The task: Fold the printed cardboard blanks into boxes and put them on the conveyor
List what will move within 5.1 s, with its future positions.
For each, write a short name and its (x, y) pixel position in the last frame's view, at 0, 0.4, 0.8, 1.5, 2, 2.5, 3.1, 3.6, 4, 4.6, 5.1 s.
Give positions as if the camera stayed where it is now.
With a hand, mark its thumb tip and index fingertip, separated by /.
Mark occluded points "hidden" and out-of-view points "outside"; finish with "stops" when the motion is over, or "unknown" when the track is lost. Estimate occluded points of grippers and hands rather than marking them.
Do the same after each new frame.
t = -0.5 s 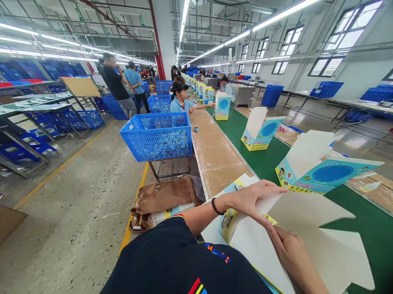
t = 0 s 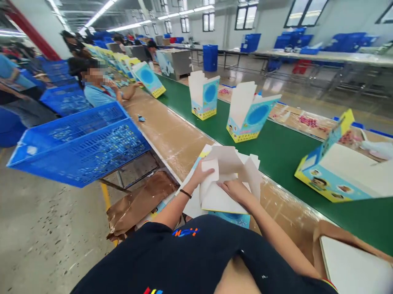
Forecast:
blue and yellow printed cardboard box: (226, 181) (229, 182) (227, 181) (226, 184) (217, 190) (278, 60) outside outside (330, 200) stops
blue and yellow printed cardboard box: (224, 217) (224, 217) (224, 217) (224, 217) (224, 217) (224, 217) (224, 217) (224, 217) (223, 186) (222, 173) (214, 156)
left hand: (217, 169)/(208, 158) (212, 169)/(207, 162) (206, 169)/(209, 169) (213, 171)/(208, 159) (194, 163)/(193, 162) (184, 139)/(182, 136) (192, 170)/(184, 166) unknown
right hand: (218, 183)/(222, 192) (259, 166)/(259, 154) (235, 171)/(230, 170) (224, 176)/(231, 157) (232, 173)/(232, 181) (351, 97)/(366, 94) outside (379, 193)/(388, 198) (251, 177)/(252, 182) (264, 162)/(268, 165) (252, 178)/(253, 174)

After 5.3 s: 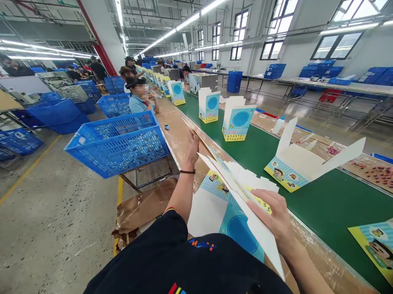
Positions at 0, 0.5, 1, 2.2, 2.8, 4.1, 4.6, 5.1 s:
blue and yellow printed cardboard box: (232, 186) (259, 195) (265, 170) (287, 203) (265, 214) (259, 220) (278, 212) (321, 137)
left hand: (199, 129)/(192, 122) (213, 135)/(211, 131) (205, 147)/(207, 126) (251, 189)/(253, 162) (241, 194)/(239, 182) (238, 208)/(243, 187) (238, 187)/(240, 176) (198, 136)/(198, 126)
right hand: (253, 208)/(245, 201) (284, 212)/(299, 173) (291, 219)/(325, 178) (243, 200)/(246, 212) (248, 212)/(250, 220) (250, 208)/(253, 189) unknown

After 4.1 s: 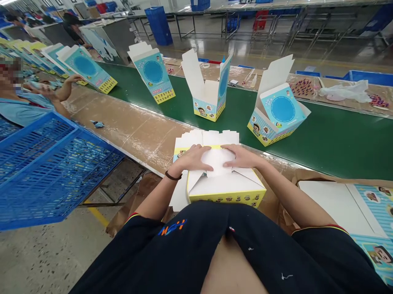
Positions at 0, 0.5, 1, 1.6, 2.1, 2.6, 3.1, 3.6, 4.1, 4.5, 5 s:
blue and yellow printed cardboard box: (222, 176) (221, 171) (230, 65) outside (374, 140) (304, 146) stops
blue and yellow printed cardboard box: (185, 159) (185, 159) (185, 159) (185, 159) (185, 159) (206, 164) (223, 118) (205, 153) (223, 145) (229, 154) (225, 152)
left hand: (211, 170)/(210, 149) (201, 154)/(200, 142) (118, 122)/(110, 109) (178, 164)/(172, 162) unknown

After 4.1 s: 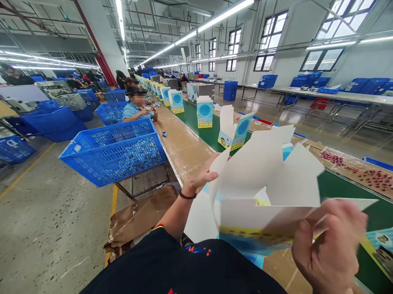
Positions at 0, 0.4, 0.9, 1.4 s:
blue and yellow printed cardboard box: (270, 196) (269, 208) (257, 205) (250, 193)
left hand: (220, 173)/(231, 158) (234, 204)/(244, 167) (243, 187)/(242, 166) (243, 181)/(238, 172)
right hand: (286, 214)/(307, 192) (250, 202)/(258, 222) (239, 197)/(238, 207) (252, 192)/(246, 192)

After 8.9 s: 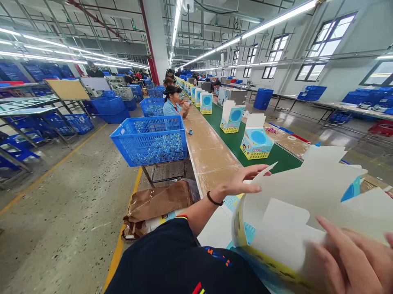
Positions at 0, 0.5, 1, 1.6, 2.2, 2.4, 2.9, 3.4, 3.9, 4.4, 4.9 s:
blue and yellow printed cardboard box: (307, 225) hidden (303, 228) (314, 254) (350, 276) (339, 278) (363, 274) (316, 255) hidden hidden hidden
left hand: (265, 191)/(272, 170) (281, 205)/(286, 177) (261, 206)/(259, 188) (261, 215)/(259, 200) (263, 234)/(269, 218) (257, 241)/(269, 219) (262, 239)/(267, 215) (248, 186)/(246, 181) (234, 186)/(231, 184) (215, 200)/(211, 188) (212, 200)/(209, 188)

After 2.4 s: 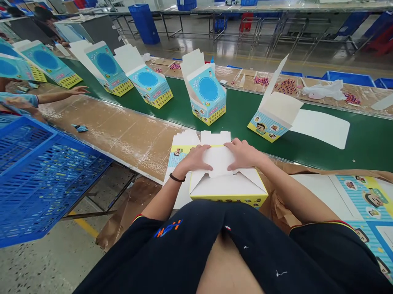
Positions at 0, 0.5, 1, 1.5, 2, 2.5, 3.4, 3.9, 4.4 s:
blue and yellow printed cardboard box: (226, 174) (218, 174) (216, 166) outside outside (365, 128) (303, 142) stops
blue and yellow printed cardboard box: (182, 159) (182, 159) (182, 159) (182, 159) (182, 159) (182, 159) (199, 170) (185, 169) (201, 155)
left hand: (211, 169)/(211, 149) (212, 166)/(208, 148) (177, 142)/(176, 137) (176, 148)/(173, 147) (174, 169)/(165, 163) (172, 171)/(162, 165) (174, 152)/(173, 156) (162, 145)/(164, 142) (101, 111)/(104, 106)
right hand: (228, 169)/(223, 146) (233, 134)/(232, 133) (234, 151)/(230, 153) (362, 83)/(374, 86) outside/(391, 129) (343, 143)/(343, 140) (221, 159)/(224, 161) (246, 134)/(244, 134) (234, 162)/(224, 157)

